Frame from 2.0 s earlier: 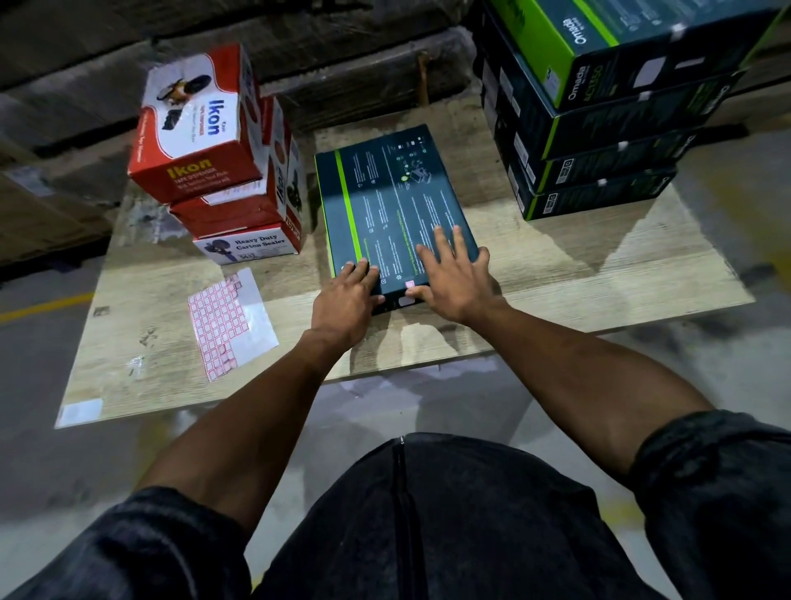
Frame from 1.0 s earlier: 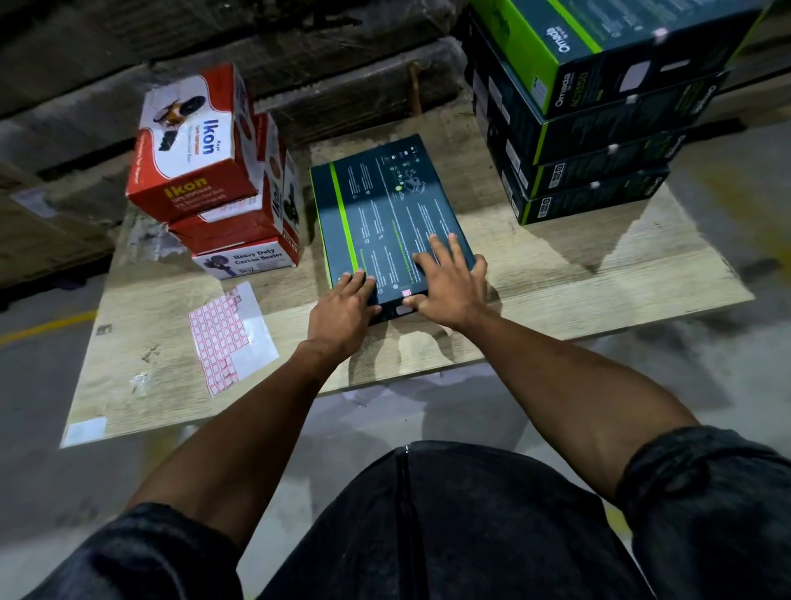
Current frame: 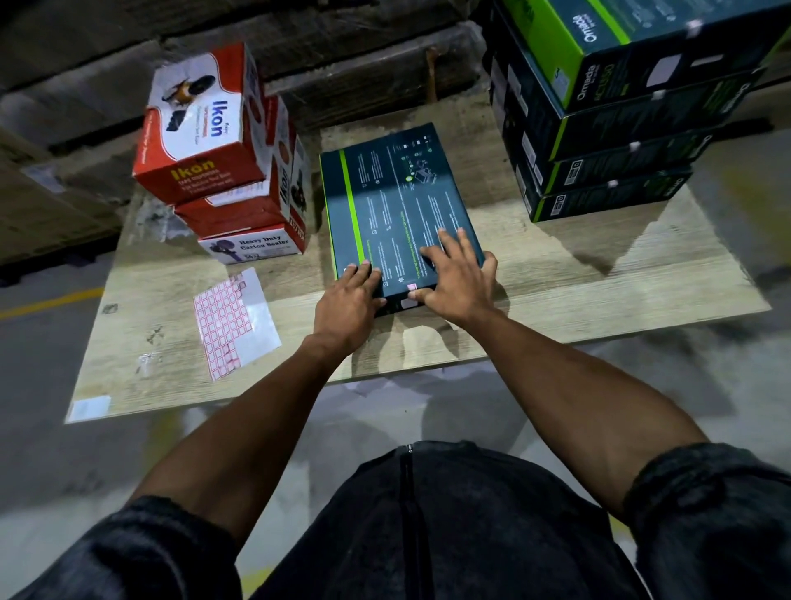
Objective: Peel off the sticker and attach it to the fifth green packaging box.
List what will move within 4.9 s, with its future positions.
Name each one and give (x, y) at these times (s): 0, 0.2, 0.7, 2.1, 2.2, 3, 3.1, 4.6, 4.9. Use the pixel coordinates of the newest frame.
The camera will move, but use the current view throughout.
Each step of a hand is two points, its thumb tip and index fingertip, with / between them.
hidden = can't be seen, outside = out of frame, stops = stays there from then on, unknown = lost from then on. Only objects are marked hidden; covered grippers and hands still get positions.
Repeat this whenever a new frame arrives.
left hand: (381, 299)/(375, 269) (380, 299)/(375, 271) (381, 297)/(373, 265) (374, 313)/(379, 292) (373, 313)/(379, 291) (374, 312)/(380, 288) (373, 311)/(379, 288) (375, 309)/(381, 286) (360, 281)/(348, 280)
right hand: (409, 292)/(423, 250) (408, 291)/(422, 249) (409, 278)/(421, 243) (409, 290)/(419, 252) (409, 289)/(420, 253) (408, 287)/(419, 255) (408, 286)/(419, 254) (406, 280)/(442, 218) (433, 255)/(482, 231)

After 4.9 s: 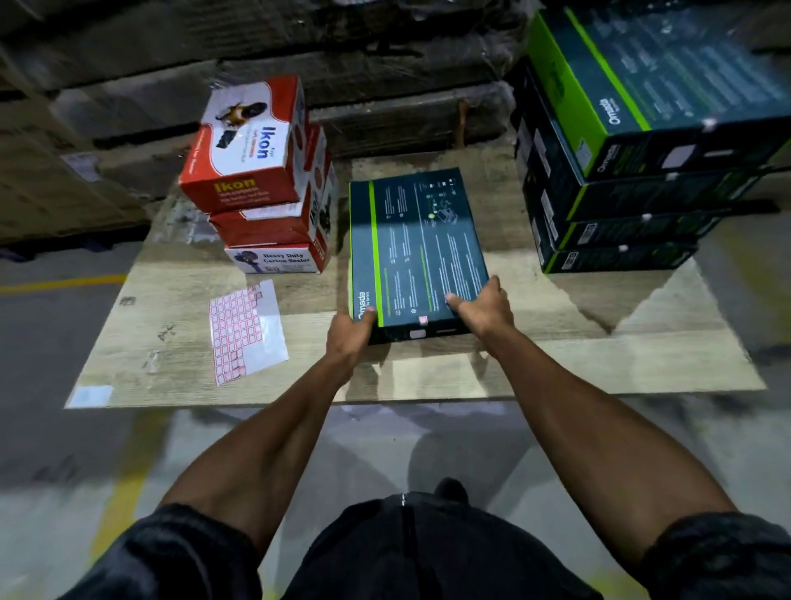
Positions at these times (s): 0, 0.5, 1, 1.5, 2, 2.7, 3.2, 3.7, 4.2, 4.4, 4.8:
dark green Omada box: (415, 251) (408, 284) (402, 289) (402, 296) (398, 301) (403, 325) (434, 320) (443, 329) (433, 331) (428, 332) (416, 330)
left hand: (374, 308)/(361, 305) (354, 341)/(338, 347) (352, 320)/(336, 327) (362, 300)/(341, 298) (359, 357)/(337, 379) (332, 333)/(301, 350) (372, 281)/(361, 275) (367, 298)/(354, 287) (402, 366)/(365, 375) (405, 362)/(358, 366) (367, 332)/(339, 312)
right hand: (447, 292)/(495, 276) (434, 341)/(485, 326) (422, 343)/(472, 313) (423, 263)/(452, 225) (369, 235)/(388, 203) (420, 245)/(460, 235) (501, 295)/(543, 308) (487, 316)/(529, 297) (442, 296)/(479, 271) (444, 298)/(482, 278) (450, 313)/(483, 298)

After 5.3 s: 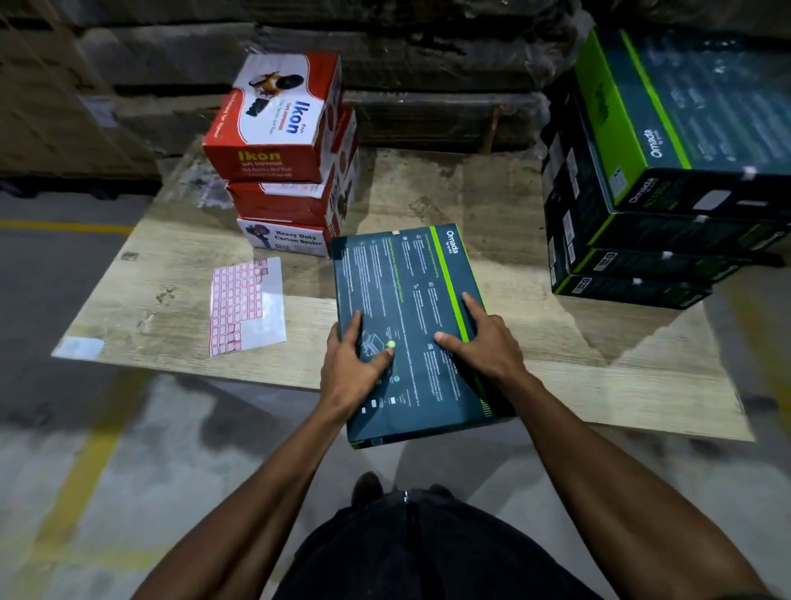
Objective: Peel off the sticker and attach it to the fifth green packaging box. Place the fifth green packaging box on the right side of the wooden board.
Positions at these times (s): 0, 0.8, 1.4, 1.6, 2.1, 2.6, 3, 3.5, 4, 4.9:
dark green Omada box: (414, 329) (423, 266) (428, 258) stops
left hand: (392, 346)/(356, 307) (391, 289)/(381, 261) (388, 330)/(374, 293) (375, 341)/(362, 307) (246, 356)/(242, 340) (210, 345)/(215, 329) stops
right hand: (436, 335)/(467, 293) (444, 293)/(467, 265) (450, 343)/(463, 292) (434, 341)/(443, 305) (307, 340)/(305, 331) (241, 335)/(241, 328) (238, 343)/(241, 336) (238, 337)/(244, 335) (245, 343)/(244, 330) (241, 342)/(246, 338)

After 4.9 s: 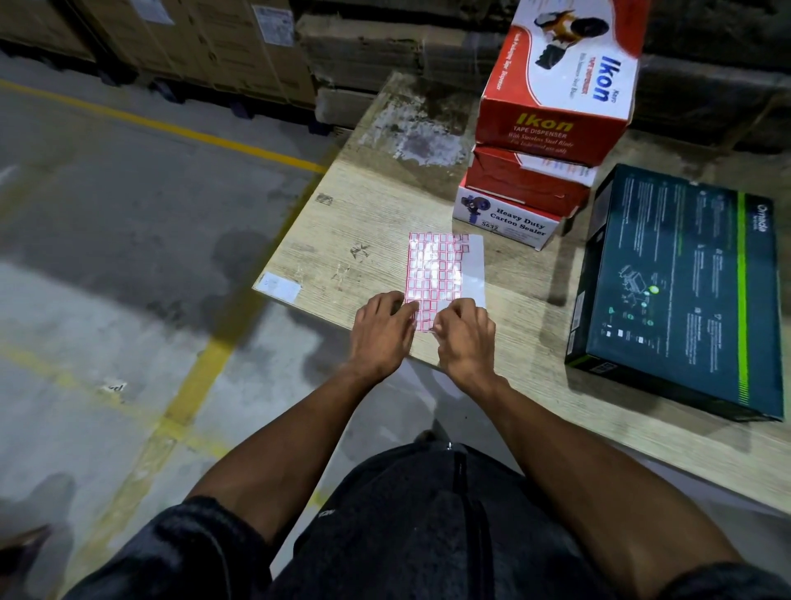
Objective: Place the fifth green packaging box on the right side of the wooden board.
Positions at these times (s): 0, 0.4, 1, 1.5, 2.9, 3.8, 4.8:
dark green Omada box: (682, 286) (682, 286) (682, 286) (682, 286) (715, 285) (729, 291) (731, 289)
small pink sticker: hidden (434, 326) (436, 328) hidden hidden (773, 400) (756, 397)
left hand: (409, 323)/(411, 302) (410, 323)/(411, 303) (409, 325)/(412, 304) (413, 322)/(408, 310) (673, 387)/(667, 358) (706, 395)/(728, 371) (722, 402)/(739, 375)
right hand: (439, 325)/(441, 320) (436, 326)/(440, 309) (439, 325)/(439, 319) (511, 335)/(505, 320) (782, 422)/(785, 392) outside/(766, 385) (782, 433)/(743, 388)

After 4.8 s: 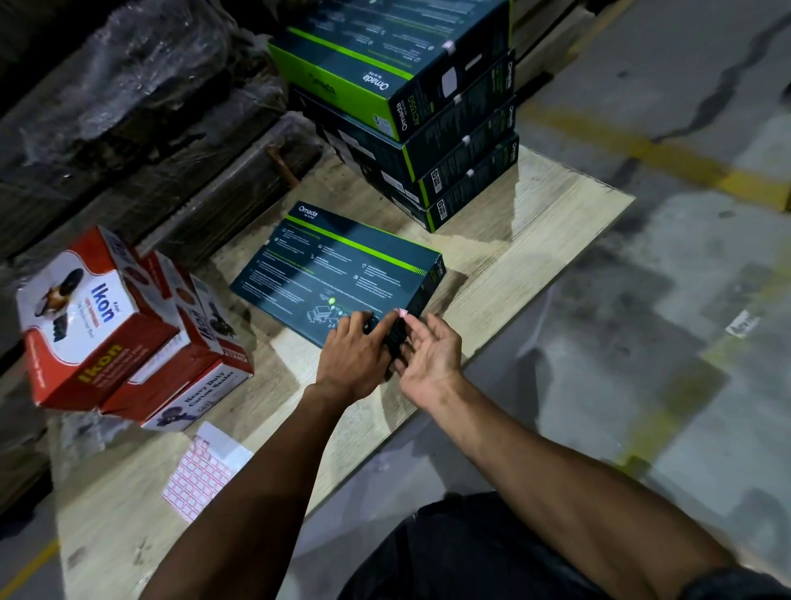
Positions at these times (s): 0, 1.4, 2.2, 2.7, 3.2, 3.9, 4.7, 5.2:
dark green Omada box: (337, 275) (333, 280) (333, 278) (324, 291) (317, 297) stops
small pink sticker: (403, 313) (392, 324) (391, 324) (384, 336) (374, 351) (373, 350) (372, 351) (364, 348)
left hand: (387, 344)/(390, 309) (368, 356)/(383, 312) (372, 354)/(382, 312) (352, 368)/(358, 331) (344, 370)/(323, 348) (344, 370)/(324, 348) (343, 370)/(322, 350) (336, 368)/(316, 347)
right hand: (426, 317)/(397, 313) (392, 330)/(394, 329) (388, 325)/(389, 328) (385, 313)/(392, 264) (366, 350)/(362, 283) (368, 343)/(360, 291) (366, 349)/(357, 293) (358, 329)/(354, 292)

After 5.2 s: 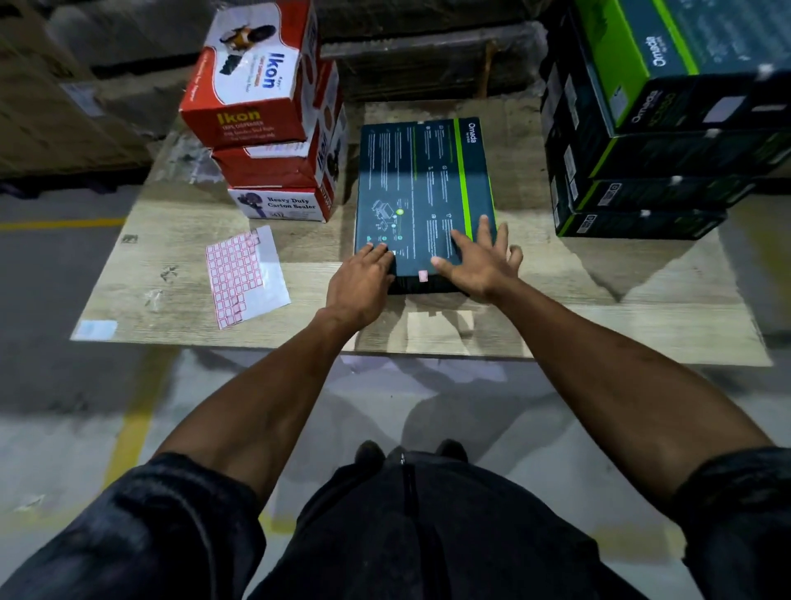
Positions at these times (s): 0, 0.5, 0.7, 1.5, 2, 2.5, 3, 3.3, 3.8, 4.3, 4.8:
small pink sticker: (423, 276) (422, 274) (423, 274) (423, 275) (417, 294) (417, 294) (417, 294) (417, 294) (417, 294) (417, 294) hidden
left hand: (390, 271)/(389, 243) (384, 278)/(387, 247) (382, 277)/(388, 245) (380, 284)/(386, 250) (393, 296)/(392, 266) (391, 295)/(392, 267) (392, 293)/(394, 263) (391, 293)/(393, 263) (392, 303)/(403, 287) stops
right hand: (432, 258)/(454, 228) (421, 271)/(437, 241) (420, 272)/(438, 243) (418, 276)/(437, 247) (414, 300)/(433, 266) (414, 296)/(432, 274) (413, 293)/(432, 268) (414, 294)/(432, 273) (438, 298)/(442, 268) (436, 304)/(430, 293) (430, 291)/(425, 292)

